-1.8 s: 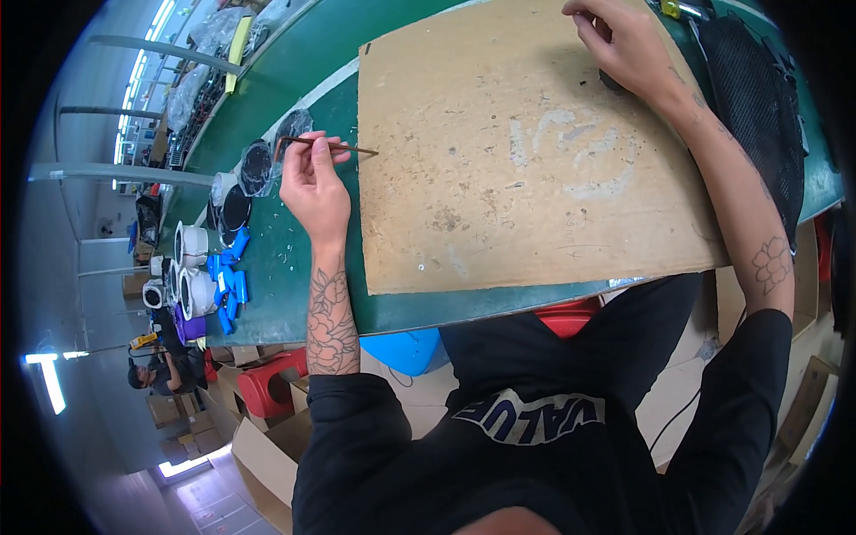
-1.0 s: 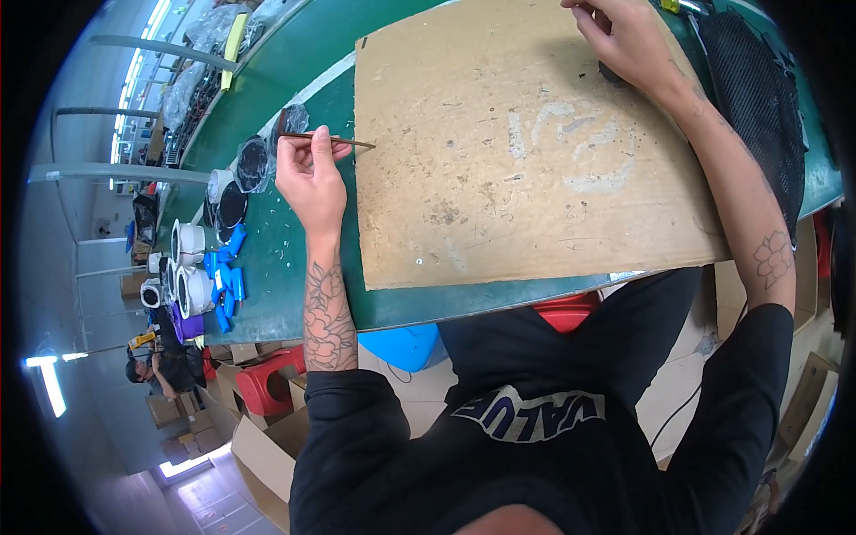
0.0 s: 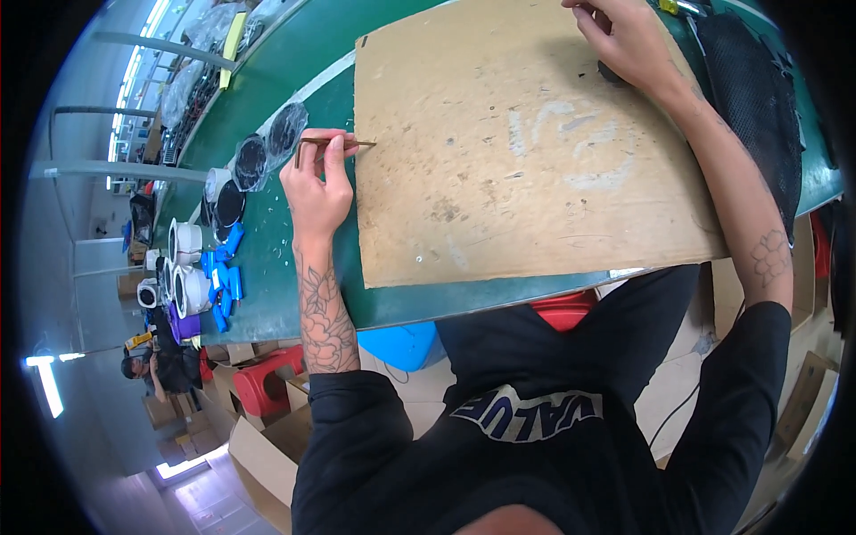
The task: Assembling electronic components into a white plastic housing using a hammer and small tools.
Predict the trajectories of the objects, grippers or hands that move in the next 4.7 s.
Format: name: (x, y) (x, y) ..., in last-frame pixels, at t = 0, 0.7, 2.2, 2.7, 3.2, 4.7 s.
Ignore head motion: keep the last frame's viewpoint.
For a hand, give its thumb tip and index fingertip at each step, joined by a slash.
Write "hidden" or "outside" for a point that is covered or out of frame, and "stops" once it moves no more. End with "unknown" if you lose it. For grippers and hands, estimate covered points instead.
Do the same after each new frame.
left hand: (337, 136)/(342, 133) (322, 131)/(329, 129) (327, 125)/(335, 126) (330, 128)/(337, 129) (343, 125)/(347, 130) (326, 117)/(337, 114)

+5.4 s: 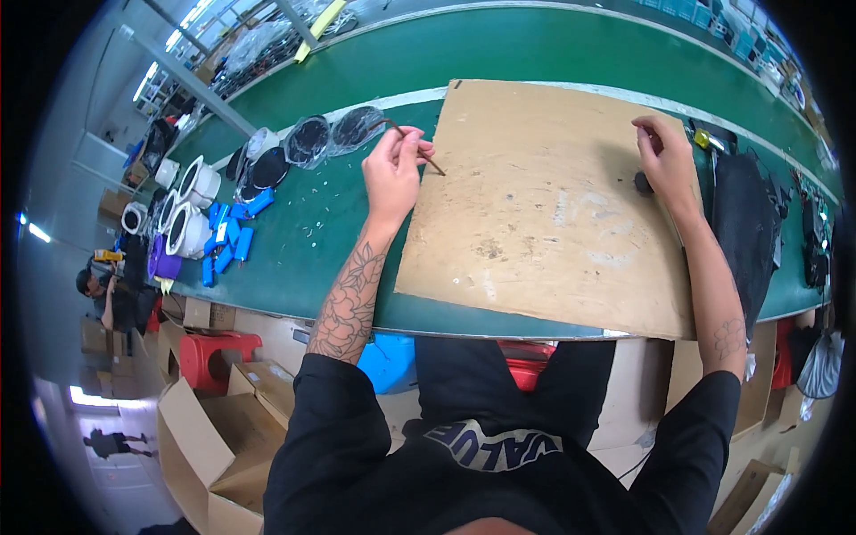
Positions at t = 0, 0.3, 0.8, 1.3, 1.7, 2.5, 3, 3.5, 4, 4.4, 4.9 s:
brown L-shaped hex key: (415, 147) (402, 141) (419, 146) (412, 144) (409, 144) (417, 152) (424, 125) (421, 130) (427, 129) (423, 131) (420, 137)
left hand: (414, 134)/(421, 136) (395, 127)/(406, 127) (416, 137)/(422, 139) (412, 139)/(417, 143) (410, 136)/(415, 142) (411, 135)/(407, 152) (437, 136)/(426, 150) (434, 136)/(426, 149) (436, 136)/(428, 149) (434, 136)/(425, 152) (429, 141)/(423, 154)

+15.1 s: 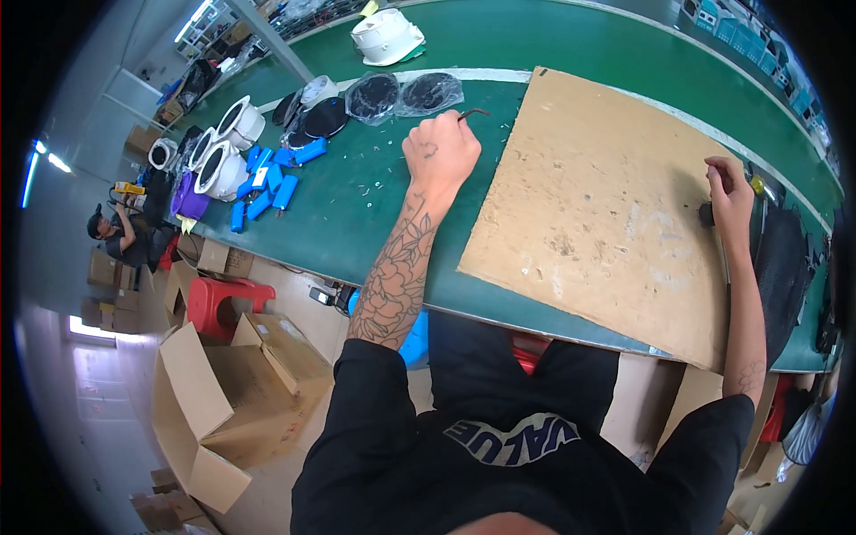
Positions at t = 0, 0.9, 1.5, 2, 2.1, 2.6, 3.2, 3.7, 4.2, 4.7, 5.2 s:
brown L-shaped hex key: (455, 120) (456, 150) (456, 150) (456, 150) (456, 150) (456, 150) (456, 150) (470, 139) (564, 54) (618, 120) (630, 121)
black and yellow mallet: (708, 214) (708, 214) (708, 214) (708, 214) (708, 214) (708, 214) (708, 214) (708, 214) (708, 214) (716, 251) (735, 192)
white housing with purple centre: (388, 37) (388, 37) (425, 27) (442, 13) (451, 13) (522, 49) (629, 151) stops
translucent white plastic ring: hidden hidden hidden hidden hidden (572, 60) (613, 213) stops
green circuit board: (413, 53) (413, 53) (413, 53) (469, 41) (476, 40) (517, 59) (607, 117) (614, 99) (680, 187) stops
left hand: (465, 117)/(458, 117) (411, 66)/(415, 70) (413, 50)/(419, 57) (438, 34)/(437, 30) (442, 37)/(441, 33) (472, 78)/(477, 57) (507, 166)/(529, 139) (458, 148)/(471, 139) (528, 43)/(533, 34) (610, 122)/(614, 113) (621, 138)/(624, 131)
right hand: (714, 168)/(711, 160) (706, 176)/(703, 171) (703, 181)/(700, 176) (708, 182)/(705, 174) (716, 180)/(713, 171) (746, 176)/(745, 167) (728, 233)/(728, 222) (602, 137)/(630, 79) (692, 249)/(724, 236) (721, 278)/(726, 278) (738, 248)/(741, 224)

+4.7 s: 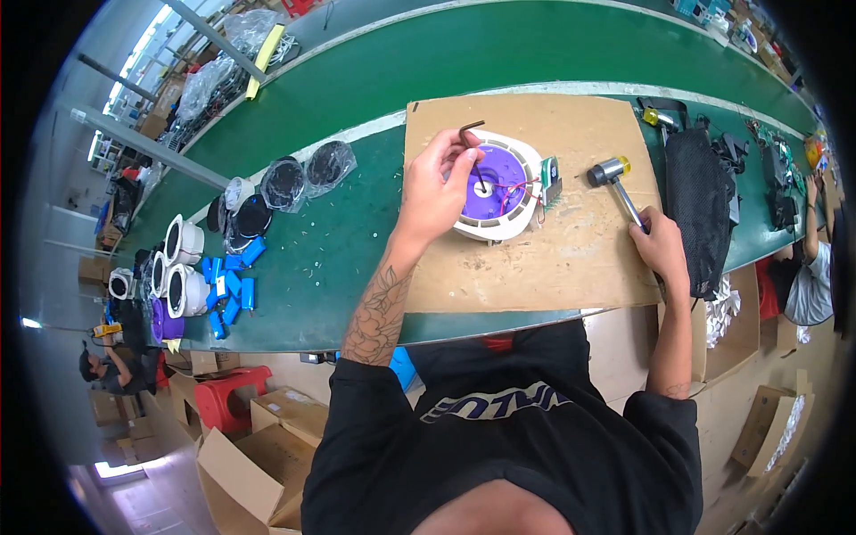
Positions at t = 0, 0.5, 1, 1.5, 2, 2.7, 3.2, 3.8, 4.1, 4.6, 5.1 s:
brown L-shaped hex key: (472, 158) (479, 159) (483, 171) (422, 146) (401, 184) (381, 222) stops
black and yellow mallet: (625, 199) (601, 170) (538, 145) (594, 153) (602, 196) stops
white housing with purple centre: (490, 186) (490, 186) (490, 186) (490, 186) (490, 186) (483, 173) (468, 194) (501, 167) (516, 170) (497, 216) (497, 216)
white fan impeller: hidden hidden hidden hidden hidden (455, 205) (446, 203) (433, 197) (388, 213) (411, 231) (413, 233)
left hand: (472, 154)/(474, 142) (485, 165)/(486, 155) (489, 164)/(490, 155) (433, 144)/(439, 134) (391, 206)/(376, 184) (489, 237)/(432, 171) (480, 245)/(423, 154) (425, 207)/(404, 148) (344, 221)/(356, 169) (369, 227)/(392, 188) (376, 226)/(399, 193)
right hand: (637, 221)/(643, 217) (619, 214)/(617, 191) (579, 194)/(567, 157) (612, 187)/(608, 163) (505, 228)/(514, 185) (500, 229)/(503, 207) (507, 243)/(516, 216) (523, 231)/(530, 201) (542, 214)/(551, 189) (534, 265)/(523, 247) (534, 265)/(524, 248)

